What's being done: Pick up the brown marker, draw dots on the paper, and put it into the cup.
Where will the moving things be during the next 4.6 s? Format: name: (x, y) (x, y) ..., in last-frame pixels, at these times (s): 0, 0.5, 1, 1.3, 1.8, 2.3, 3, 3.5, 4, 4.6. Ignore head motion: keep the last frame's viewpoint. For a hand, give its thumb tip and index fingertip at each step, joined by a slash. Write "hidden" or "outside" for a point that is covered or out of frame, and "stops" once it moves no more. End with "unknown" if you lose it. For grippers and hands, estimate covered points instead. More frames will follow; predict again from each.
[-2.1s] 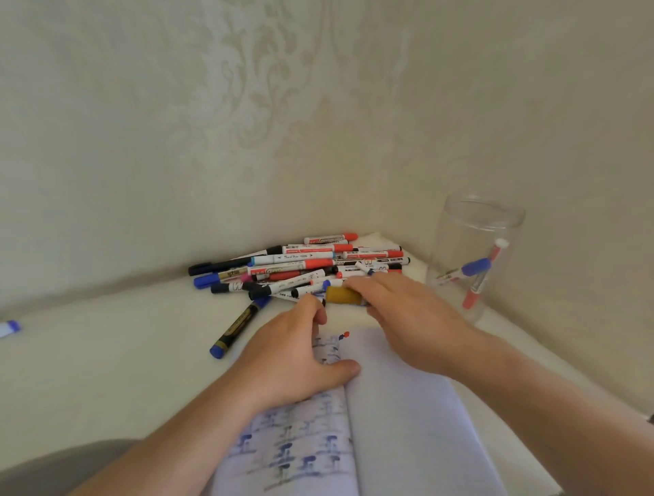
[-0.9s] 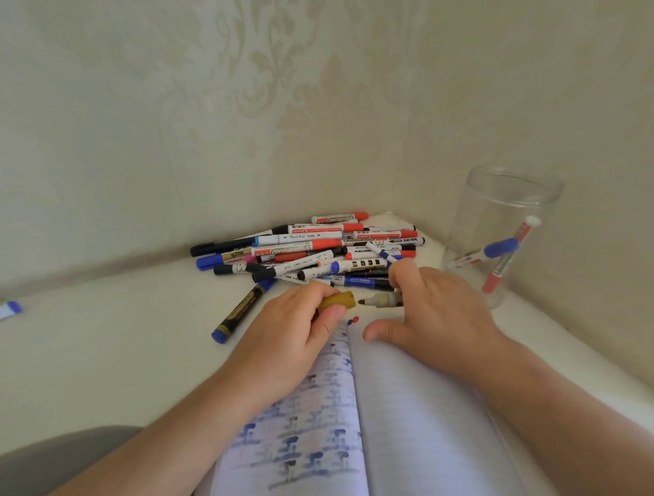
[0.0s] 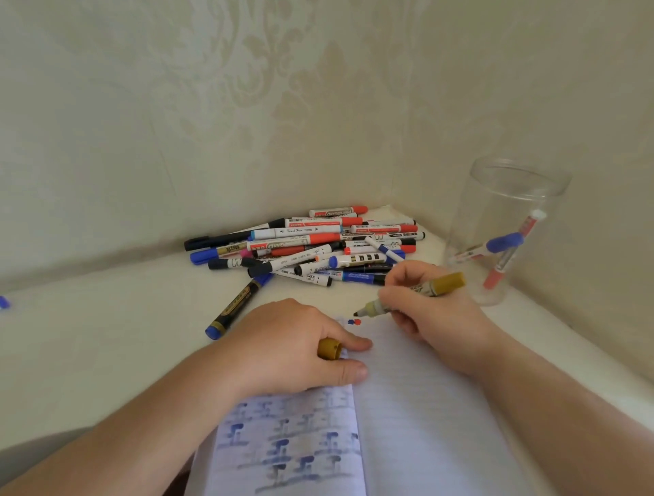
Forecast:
brown marker with grey label: (415, 294) (420, 287) (418, 289) (415, 290) (415, 290) (417, 289) (422, 282) (426, 277) (418, 294) (415, 301)
left hand: (378, 369)/(383, 336) (374, 362)/(383, 322) (377, 356)/(382, 325) (375, 355)/(380, 325) stops
right hand: (379, 289)/(389, 295) (385, 283)/(380, 287) (379, 292)/(398, 299) (376, 295)/(394, 301) (376, 300)/(397, 304) (378, 298)/(398, 304) (384, 288)/(398, 291) (380, 268)/(396, 283) (374, 307)/(390, 303) (371, 313)/(389, 311)

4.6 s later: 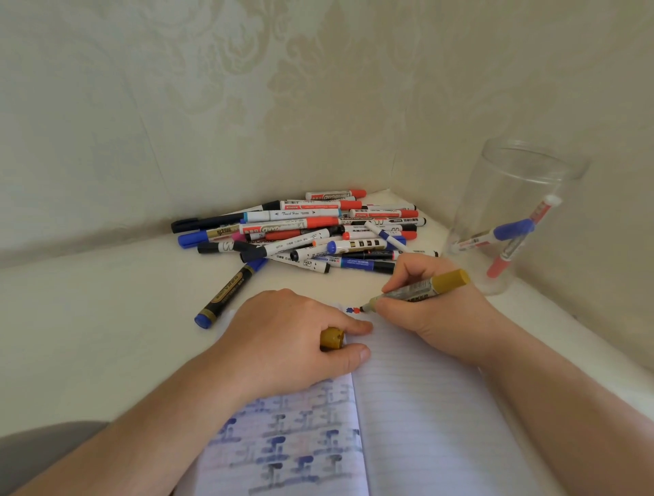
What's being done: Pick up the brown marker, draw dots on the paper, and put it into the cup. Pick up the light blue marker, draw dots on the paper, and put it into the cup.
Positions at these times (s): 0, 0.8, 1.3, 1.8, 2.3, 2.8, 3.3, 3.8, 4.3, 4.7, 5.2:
brown marker with grey label: (418, 289) (420, 259) (392, 280) (364, 285) (373, 267) (554, 166) (487, 216) stops
thin white marker with blue band: (391, 240) (391, 240) (391, 240) (391, 240) (391, 240) (391, 240) (393, 242) (377, 257) (383, 274) (393, 285) (444, 260)
left hand: (373, 346)/(382, 314) (363, 329)/(323, 299) (353, 318)/(324, 296) (322, 292)/(329, 272) (334, 290)/(319, 250) (380, 344)/(342, 274) (376, 347)/(337, 279) (376, 338)/(334, 269) (345, 303)/(333, 299) (348, 299)/(359, 289) (365, 342)/(380, 320)
right hand: (371, 302)/(392, 300) (417, 256)/(399, 250) (410, 270)/(385, 274) (377, 290)/(387, 281) (390, 272)/(398, 266) (582, 136)/(594, 142) (414, 255)/(409, 253) (397, 259)/(378, 257) (361, 279)/(378, 280) (356, 277)/(372, 294) (391, 266)/(406, 272)

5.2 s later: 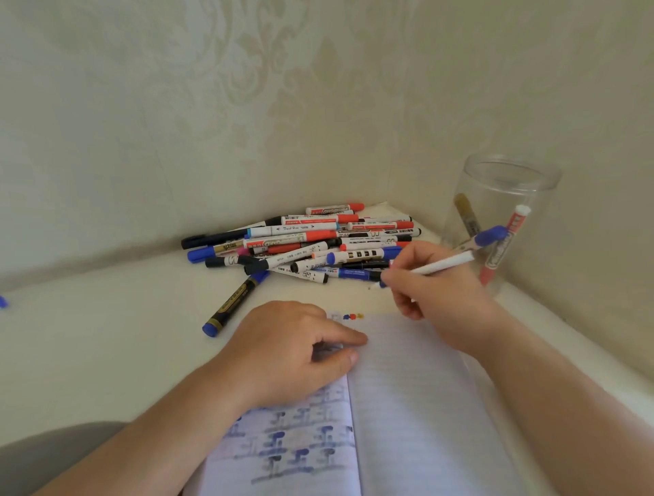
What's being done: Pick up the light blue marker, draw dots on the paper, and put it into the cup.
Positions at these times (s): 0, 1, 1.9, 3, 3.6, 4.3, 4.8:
thin white marker with blue band: (429, 268) (412, 287) (413, 286) (386, 283) (375, 291) (363, 297) (571, 126)
left hand: (358, 346)/(374, 326) (355, 341)/(377, 316) (354, 344)/(378, 316) (329, 306)/(331, 296) (330, 306)/(334, 300) (324, 296)/(333, 295) (364, 341)/(342, 297)
right hand: (383, 275)/(396, 280) (378, 303)/(390, 305) (380, 302)/(393, 305) (399, 274)/(384, 278) (389, 279)/(376, 285) (372, 292)/(363, 293) (570, 120)/(578, 121)

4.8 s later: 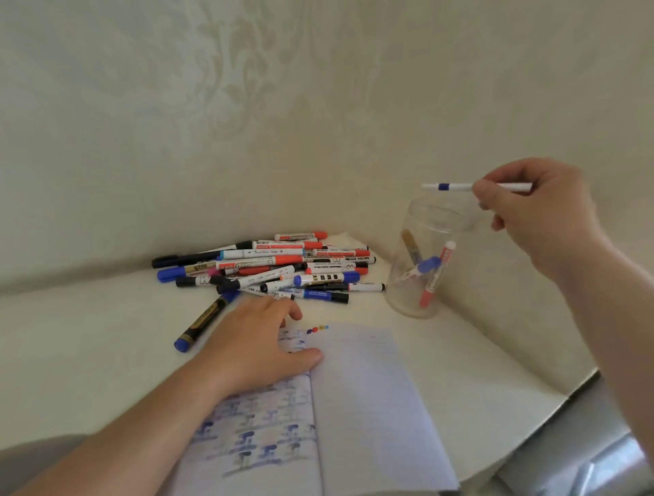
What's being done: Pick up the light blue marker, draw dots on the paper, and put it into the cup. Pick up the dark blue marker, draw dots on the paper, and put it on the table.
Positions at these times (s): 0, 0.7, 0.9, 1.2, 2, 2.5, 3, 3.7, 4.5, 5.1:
thin white marker with blue band: (476, 187) hidden hidden hidden (423, 256) stops
blue and white marker with black cap: (313, 295) (313, 295) (309, 294) (327, 294) (349, 307) (361, 297) (388, 274) (372, 296) stops
left hand: (327, 351)/(308, 313) (326, 352)/(303, 315) (324, 351)/(300, 316) (323, 350)/(299, 314) (321, 328)/(319, 302) (329, 311)/(334, 308) (330, 338)/(313, 321) (320, 349)/(332, 339) stops
right hand: (478, 181)/(483, 182) (396, 223)/(382, 221) (326, 296)/(333, 302) (349, 295)/(346, 291) (335, 299)/(329, 303) (335, 285)/(356, 300) (376, 257)/(365, 266) (341, 311)/(354, 314) stops

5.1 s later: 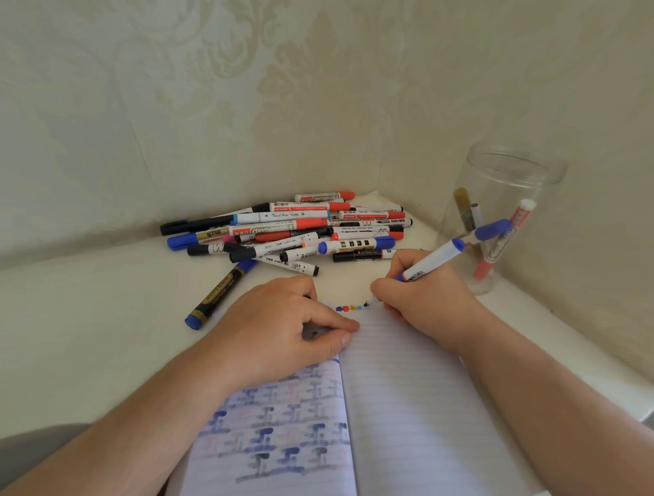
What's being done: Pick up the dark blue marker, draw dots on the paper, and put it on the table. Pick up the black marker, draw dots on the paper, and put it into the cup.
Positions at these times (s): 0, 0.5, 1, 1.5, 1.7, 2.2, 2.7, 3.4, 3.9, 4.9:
blue and white marker with black cap: (420, 269) (422, 270) (378, 273) (354, 281) (346, 284) (343, 287) outside outside stops
black and gold marker with blue cap: (220, 292) (220, 292) (220, 292) (220, 292) (220, 292) (220, 292) (220, 292) (218, 288) (227, 181) (433, 260)
left hand: (351, 332)/(363, 316) (305, 290)/(330, 242) (312, 295)/(309, 247) (307, 272)/(317, 275) (304, 270)/(312, 281) (307, 284)/(317, 262) outside (228, 302)/(204, 297) (234, 160)/(221, 169) (401, 273)/(397, 272)
right hand: (376, 288)/(390, 293) (367, 279)/(383, 269) (399, 265)/(386, 264) (370, 280)/(358, 272) (365, 278)/(355, 278) (360, 278)/(366, 246) (386, 262)/(373, 253) (381, 254)/(368, 258) (373, 267)/(360, 258) (394, 256)/(409, 273)

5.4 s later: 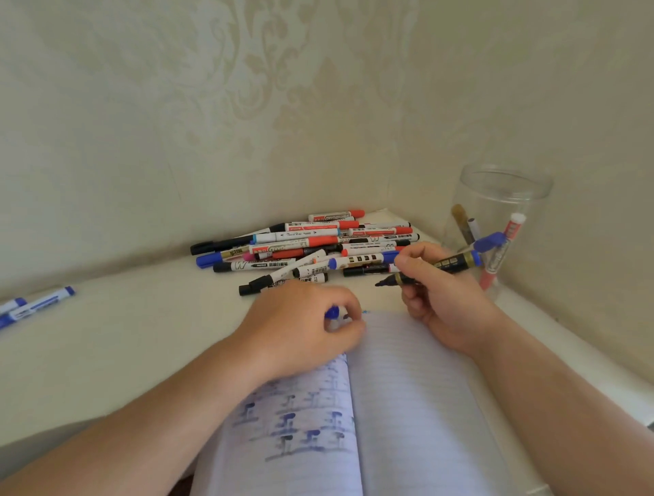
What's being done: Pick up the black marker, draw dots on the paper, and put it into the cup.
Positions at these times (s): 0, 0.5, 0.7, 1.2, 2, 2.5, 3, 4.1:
black and gold marker with blue cap: (431, 270) (412, 286) (410, 285) (412, 284) (411, 287) (418, 279) (389, 280) (359, 282)
left hand: (366, 319)/(360, 307) (359, 340)/(376, 321) (360, 339)/(376, 316) (360, 340)/(377, 317) (361, 338)/(378, 317) (351, 337)/(359, 313) (323, 299)/(327, 284) (344, 307)/(318, 276)
right hand: (395, 258)/(404, 266) (374, 294)/(392, 298) (375, 293)/(394, 296) (379, 295)/(395, 297) (377, 296)/(396, 299) (381, 286)/(400, 290) (408, 269)/(378, 272) (379, 280)/(376, 277)

